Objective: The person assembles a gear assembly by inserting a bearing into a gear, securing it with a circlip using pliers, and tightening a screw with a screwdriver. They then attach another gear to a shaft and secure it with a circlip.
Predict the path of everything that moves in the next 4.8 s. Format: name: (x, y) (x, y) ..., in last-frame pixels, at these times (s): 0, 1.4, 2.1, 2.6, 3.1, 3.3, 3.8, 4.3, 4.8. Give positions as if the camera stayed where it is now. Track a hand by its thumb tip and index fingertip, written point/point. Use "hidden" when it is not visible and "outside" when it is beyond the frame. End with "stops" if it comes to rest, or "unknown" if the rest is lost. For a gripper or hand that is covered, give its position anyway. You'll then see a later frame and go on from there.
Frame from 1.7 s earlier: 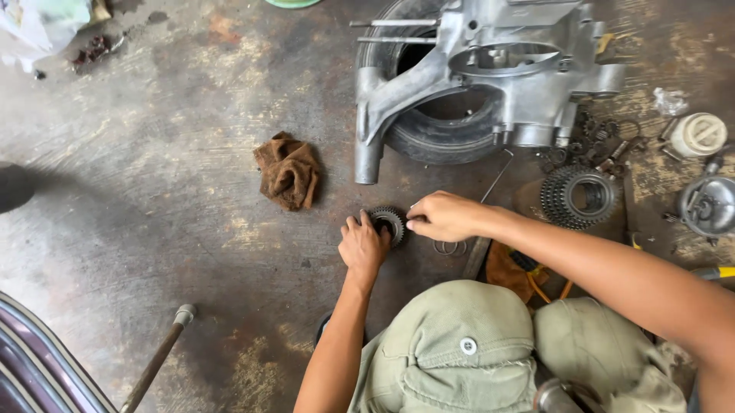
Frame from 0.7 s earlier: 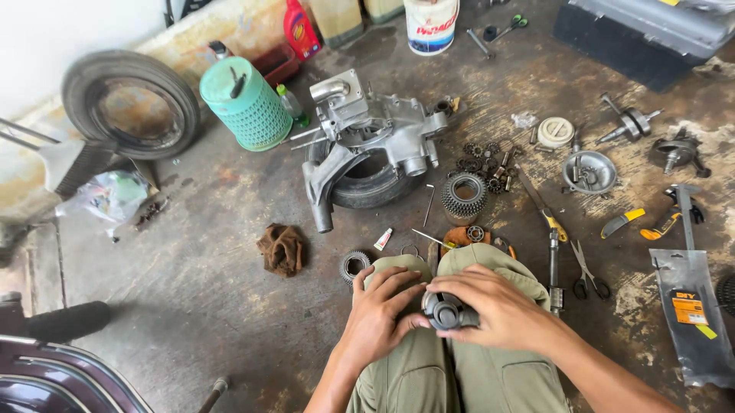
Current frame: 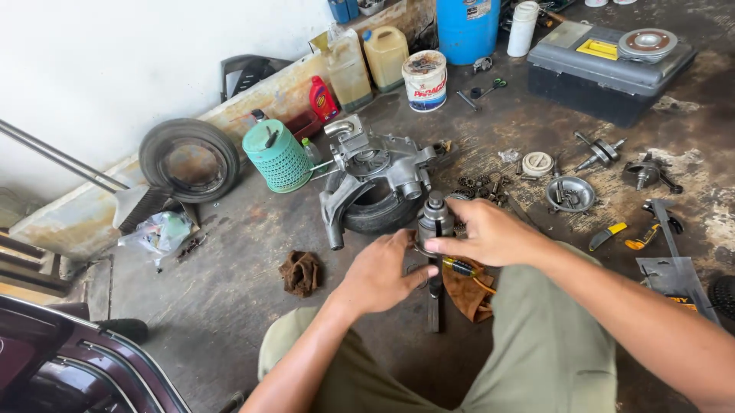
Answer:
steel gear shaft: (435, 224) (444, 242) (452, 242) (440, 244) (442, 244) (442, 243) (444, 244) (453, 245) (456, 236)
left hand: (428, 273)/(412, 241) (452, 241)/(454, 228) (458, 247)/(466, 249) (441, 248)/(455, 251) (442, 249)/(449, 241) (441, 249)/(448, 240) (445, 248)/(447, 244) (426, 252)/(458, 247) (437, 237)/(463, 242)
right hand: (435, 246)/(430, 219) (448, 213)/(429, 186) (444, 175)/(439, 173) (448, 170)/(439, 172) (465, 158)/(449, 158) (471, 147)/(453, 156) (477, 144)/(457, 155) (480, 137)/(462, 154) (475, 129)/(457, 147)

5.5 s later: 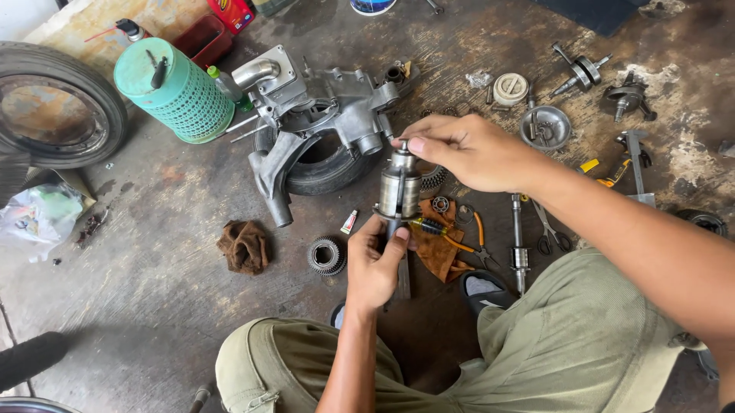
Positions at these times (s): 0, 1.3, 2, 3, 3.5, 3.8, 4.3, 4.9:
steel gear shaft: (397, 212) (348, 225) (347, 234) (356, 243) (352, 242) (345, 247) (345, 249) (354, 245)
ball bearing: (440, 204) hidden (449, 218) (433, 258) (431, 256) (433, 254) (431, 257) (426, 257)
left hand: (408, 230)/(416, 238) (345, 211)/(347, 215) (327, 218)/(339, 229) (338, 225)/(347, 238) (345, 227)/(355, 244) (348, 234)/(358, 251) (343, 237)/(355, 252) (338, 231)/(348, 245)
right hand: (416, 144)/(408, 162) (438, 229)/(448, 214) (446, 240)/(442, 204) (428, 276)/(428, 238) (427, 278)/(427, 242) (432, 276)/(425, 240) (421, 277)/(418, 240) (413, 276)/(410, 231)

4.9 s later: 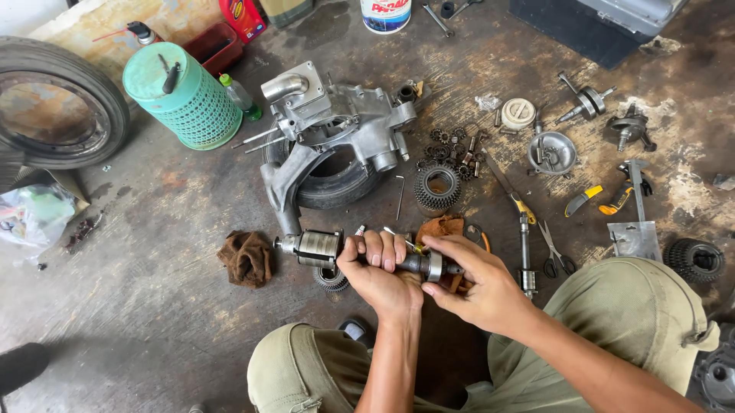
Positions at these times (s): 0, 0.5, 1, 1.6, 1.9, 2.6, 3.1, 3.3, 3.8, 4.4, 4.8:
steel gear shaft: (362, 255) (371, 249) (372, 250) (380, 245) (380, 246) (383, 239) (386, 241) (385, 241) (384, 243) (411, 241) (455, 247)
ball bearing: (434, 267) (445, 270) (445, 271) (436, 282) (436, 282) (427, 277) (429, 281) (429, 282) (428, 280) (440, 254) (457, 247)
left hand: (345, 239)/(356, 254) (362, 236)/(369, 251) (363, 234)/(369, 248) (372, 229)/(377, 237) (370, 230)/(377, 240) (376, 220)/(381, 230) (381, 226)/(389, 237) (380, 225)/(388, 237) (384, 224)/(392, 238) (415, 216)/(424, 231) (424, 251)/(443, 234)
right hand: (425, 287)/(423, 241) (432, 283)/(436, 257) (432, 280)/(438, 257) (423, 288)/(426, 280) (422, 290)/(428, 277) (435, 252)/(416, 278) (434, 251)/(428, 280) (432, 252)/(429, 278) (428, 249)/(427, 274) (433, 276)/(425, 251) (449, 267)/(441, 244)

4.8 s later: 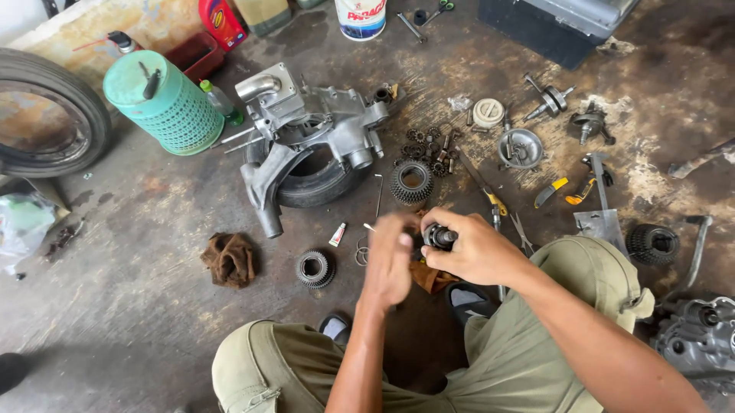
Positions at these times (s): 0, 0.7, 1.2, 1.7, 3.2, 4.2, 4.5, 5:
steel gear shaft: (434, 236) (443, 236) (416, 227) (412, 221) (480, 217) (545, 187) (543, 200) (532, 208)
ball bearing: (436, 236) (443, 234) (416, 223) (413, 218) (481, 213) (549, 183) (546, 198) (535, 205)
vernier caliper: (601, 185) (601, 185) (601, 185) (601, 185) (592, 186) (670, 184) (621, 262) (608, 270)
left hand: (404, 238)/(422, 223) (457, 258)/(428, 217) (430, 233)/(414, 220) (426, 223)/(420, 225) (492, 225)/(480, 221) (557, 197)/(543, 189) (555, 211)/(541, 205) (541, 218)/(529, 209)
right hand: (429, 255)/(421, 234) (435, 249)/(436, 233) (539, 174)/(534, 174) (471, 258)/(466, 255) (577, 200)/(593, 199) (629, 204)/(642, 204) (601, 283)/(624, 279) (579, 201)/(595, 206)

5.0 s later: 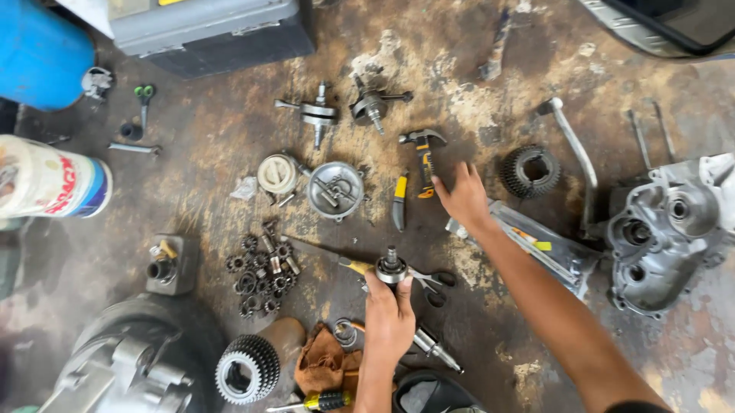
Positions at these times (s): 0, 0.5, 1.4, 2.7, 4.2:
steel gear shaft: (390, 275) (334, 352) outside outside outside
ball bearing: (390, 270) (334, 346) outside outside outside
small claw hammer with yellow and black handle: (426, 163) (421, 175) outside outside outside
left hand: (407, 283)/(389, 277) (354, 363)/(326, 340) outside outside outside
right hand: (436, 179)/(454, 169) (415, 183)/(430, 172) outside (383, 369)/(369, 372) (384, 312)/(381, 296)

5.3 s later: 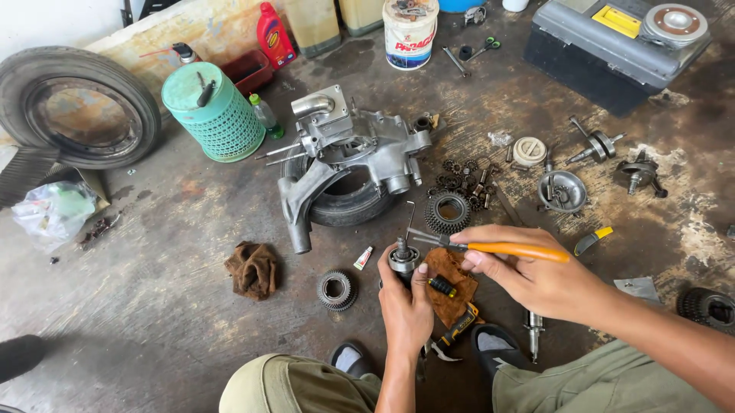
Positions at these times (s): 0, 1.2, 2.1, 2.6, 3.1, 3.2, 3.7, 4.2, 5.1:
steel gear shaft: (404, 268) (410, 271) (408, 271) (415, 274) (421, 277) (421, 276) (415, 275) (410, 315) (427, 323)
ball bearing: (403, 259) (409, 262) (408, 264) (415, 267) (422, 269) (422, 269) (416, 266) (399, 267) (418, 282)
orange-handled circlip pliers: (488, 248) (470, 261) (470, 271) (491, 242) (495, 282) (501, 278) (496, 279) (530, 239) (531, 261)
left hand: (420, 270)/(400, 246) (427, 272)/(407, 245) (419, 280)/(397, 250) (422, 285)/(403, 246) (431, 286)/(416, 246) (428, 288)/(415, 247) (424, 283)/(411, 245) (416, 281)/(409, 246) (409, 299)/(431, 273)
right hand: (477, 263)/(459, 240) (462, 272)/(445, 250) (449, 269)/(443, 243) (471, 258)/(458, 241) (474, 268)/(452, 261) (473, 279)/(452, 254) (466, 277)/(443, 250) (489, 228)/(478, 192) (483, 271)/(468, 258)

